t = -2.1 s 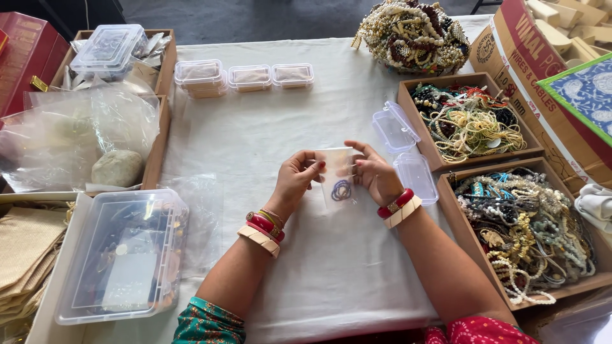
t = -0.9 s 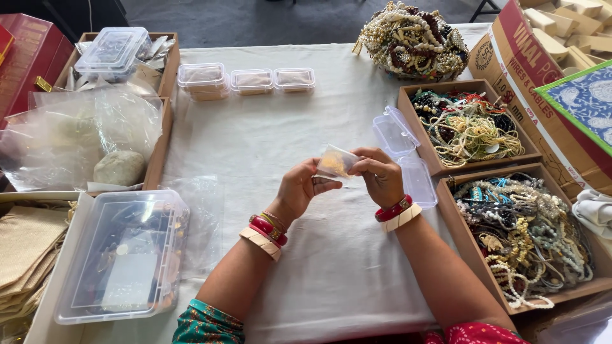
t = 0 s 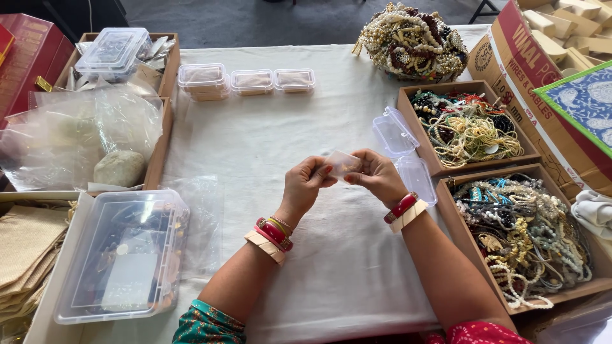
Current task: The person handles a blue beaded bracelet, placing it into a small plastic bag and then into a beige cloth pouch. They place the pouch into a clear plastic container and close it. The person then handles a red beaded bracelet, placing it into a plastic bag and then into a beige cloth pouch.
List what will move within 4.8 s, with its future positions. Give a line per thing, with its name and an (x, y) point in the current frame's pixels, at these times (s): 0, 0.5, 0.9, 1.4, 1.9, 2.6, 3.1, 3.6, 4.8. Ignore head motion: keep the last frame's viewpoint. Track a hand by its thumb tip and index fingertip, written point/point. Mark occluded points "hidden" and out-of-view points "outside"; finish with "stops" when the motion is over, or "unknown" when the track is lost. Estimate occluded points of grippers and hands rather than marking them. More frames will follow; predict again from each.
small plastic bag with blue beaded bracelet: (342, 165) (335, 167) (323, 160) (331, 172) (334, 173) (331, 170) (327, 169) (331, 169) (337, 173)
left hand: (329, 166)/(334, 164) (320, 161)/(326, 152) (310, 157)/(315, 147) (318, 166)/(322, 157) (322, 165)/(319, 152) (321, 157)/(325, 162) (319, 161)/(315, 164) (282, 167)/(272, 175) outside
right hand: (347, 174)/(346, 158) (353, 169)/(347, 158) (351, 168)/(352, 135) (340, 163)/(335, 161) (343, 161)/(340, 158) (342, 165)/(340, 165) (330, 164)/(329, 164) (340, 162)/(339, 160) (346, 168)/(344, 166)

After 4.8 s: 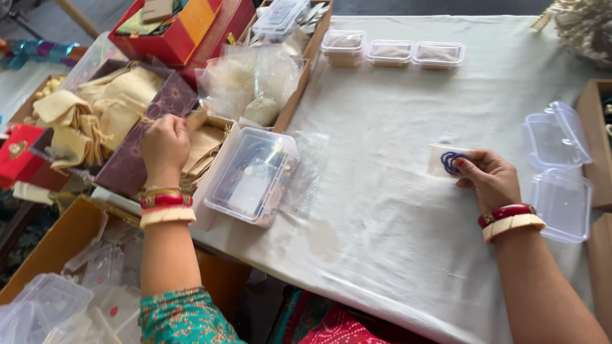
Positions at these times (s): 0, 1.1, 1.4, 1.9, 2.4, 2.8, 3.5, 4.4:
small plastic bag with blue beaded bracelet: (447, 161) (464, 157) (470, 151) (477, 154) (467, 178) (461, 188) hidden hidden
beige cloth drawstring pouch: (194, 122) (385, 177) (420, 184) (419, 186) (421, 189) (419, 195) (421, 180) (440, 171)
left hand: (184, 119)/(183, 123) (406, 147)/(406, 150) (437, 158)/(437, 160) (440, 163)/(440, 160) (446, 164)/(445, 164) (454, 164)/(454, 154) (445, 154)/(442, 156) (458, 138)/(463, 143)
right hand: (461, 159)/(460, 156) (481, 152)/(480, 152) (488, 149)/(484, 149) (492, 151)/(493, 148) (470, 171)/(467, 167) (461, 176)/(461, 173) (460, 172)/(462, 166) (458, 170)/(463, 163)

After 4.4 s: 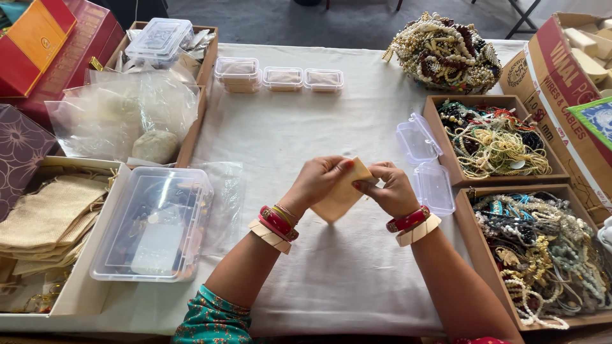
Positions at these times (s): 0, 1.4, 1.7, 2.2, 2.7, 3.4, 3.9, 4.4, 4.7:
beige cloth drawstring pouch: (340, 191) (356, 150) (353, 175) (352, 169) (354, 166) (350, 173) (351, 182) (355, 179) (350, 176)
left hand: (349, 161)/(353, 164) (307, 132)/(319, 143) (351, 183)/(350, 151) (349, 169)/(346, 160) (350, 168)/(344, 165) (339, 161)/(346, 160) (344, 181)/(345, 174) (345, 185)/(333, 179) (343, 181)/(337, 158)
right hand: (354, 187)/(355, 180) (416, 145)/(406, 153) (408, 151)/(394, 163) (366, 168)/(369, 155) (373, 162)/(373, 158) (369, 175)/(363, 156) (359, 188)/(357, 160) (365, 183)/(363, 164) (358, 189)/(358, 164)

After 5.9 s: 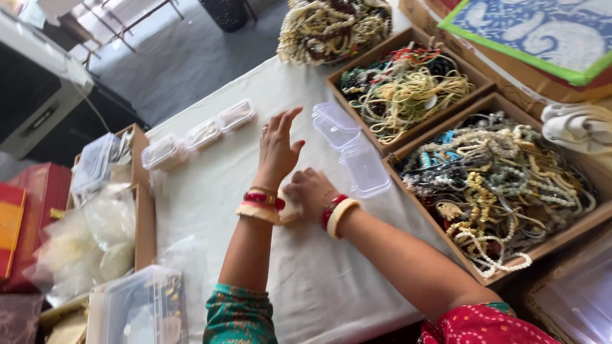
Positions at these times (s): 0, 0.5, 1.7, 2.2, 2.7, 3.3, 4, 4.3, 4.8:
beige cloth drawstring pouch: (288, 205) (284, 205) (287, 178) (291, 186) (290, 185) (285, 185) (287, 189) (291, 190) (297, 197)
small clear plastic container with hinged lid: (336, 125) (303, 153) (283, 168) (284, 172) (281, 171) (272, 176) (275, 181) (277, 183) (276, 186)
left hand: (304, 142)/(301, 111) (295, 131)/(294, 129) (262, 159)/(269, 159) (268, 162)/(269, 157) (268, 158)/(269, 154) (265, 160)/(254, 154) (290, 196)/(271, 180) (297, 199)/(281, 189) (290, 186)/(288, 188)
right hand: (293, 202)/(286, 188) (294, 197)/(292, 184) (297, 170)/(293, 160) (300, 177)/(292, 172) (298, 177)/(289, 172) (301, 184)/(278, 168) (299, 197)/(284, 175) (302, 198)/(288, 181) (294, 188)/(293, 180)

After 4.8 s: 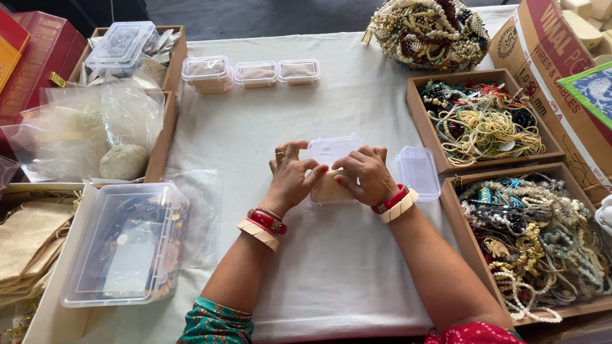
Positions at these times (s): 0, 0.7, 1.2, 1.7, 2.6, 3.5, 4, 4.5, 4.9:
beige cloth drawstring pouch: (331, 186) (333, 185) (336, 180) (335, 174) (335, 161) (337, 175) (341, 179) (339, 182) (333, 177)
left hand: (327, 172)/(320, 173) (329, 175)/(320, 175) (325, 186)/(319, 178) (332, 179)/(323, 156) (331, 169)/(331, 148) (330, 173)/(320, 161) (330, 179)/(326, 172) (331, 187)/(324, 178) (323, 187)/(320, 180)
right hand: (335, 178)/(336, 169) (339, 183)/(344, 175) (348, 182)/(346, 171) (349, 177)/(347, 157) (347, 167)/(342, 150) (354, 169)/(349, 161) (356, 173)/(351, 164) (352, 180)/(353, 177) (346, 189)/(350, 177)

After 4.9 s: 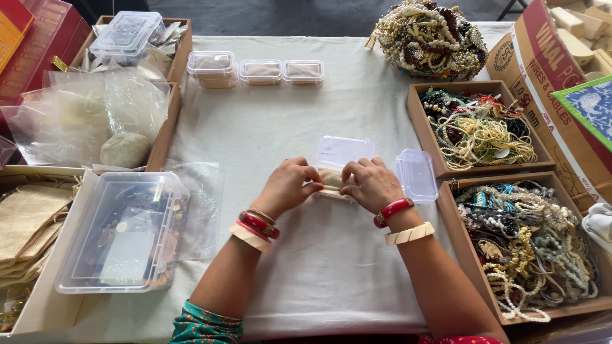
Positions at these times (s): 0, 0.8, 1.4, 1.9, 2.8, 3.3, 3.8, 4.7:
beige cloth drawstring pouch: (330, 180) (326, 180) (335, 183) (334, 188) (333, 190) (333, 188) (338, 167) (359, 80)
small clear plastic container with hinged lid: (341, 168) (338, 169) (336, 174) (332, 188) (327, 189) (328, 188) (318, 172) (348, 77)
left hand: (320, 189)/(317, 182) (316, 182)/(311, 182) (322, 189)/(311, 176) (314, 209)/(324, 177) (320, 207)/(320, 181) (320, 200)/(319, 169) (313, 160)/(305, 150) (324, 164)/(314, 156)
right hand: (342, 191)/(347, 180) (339, 195)/(345, 182) (343, 197)/(358, 134) (350, 217)/(337, 194) (348, 216)/(340, 181) (346, 211)/(339, 178) (343, 193)/(339, 157) (368, 90)/(364, 76)

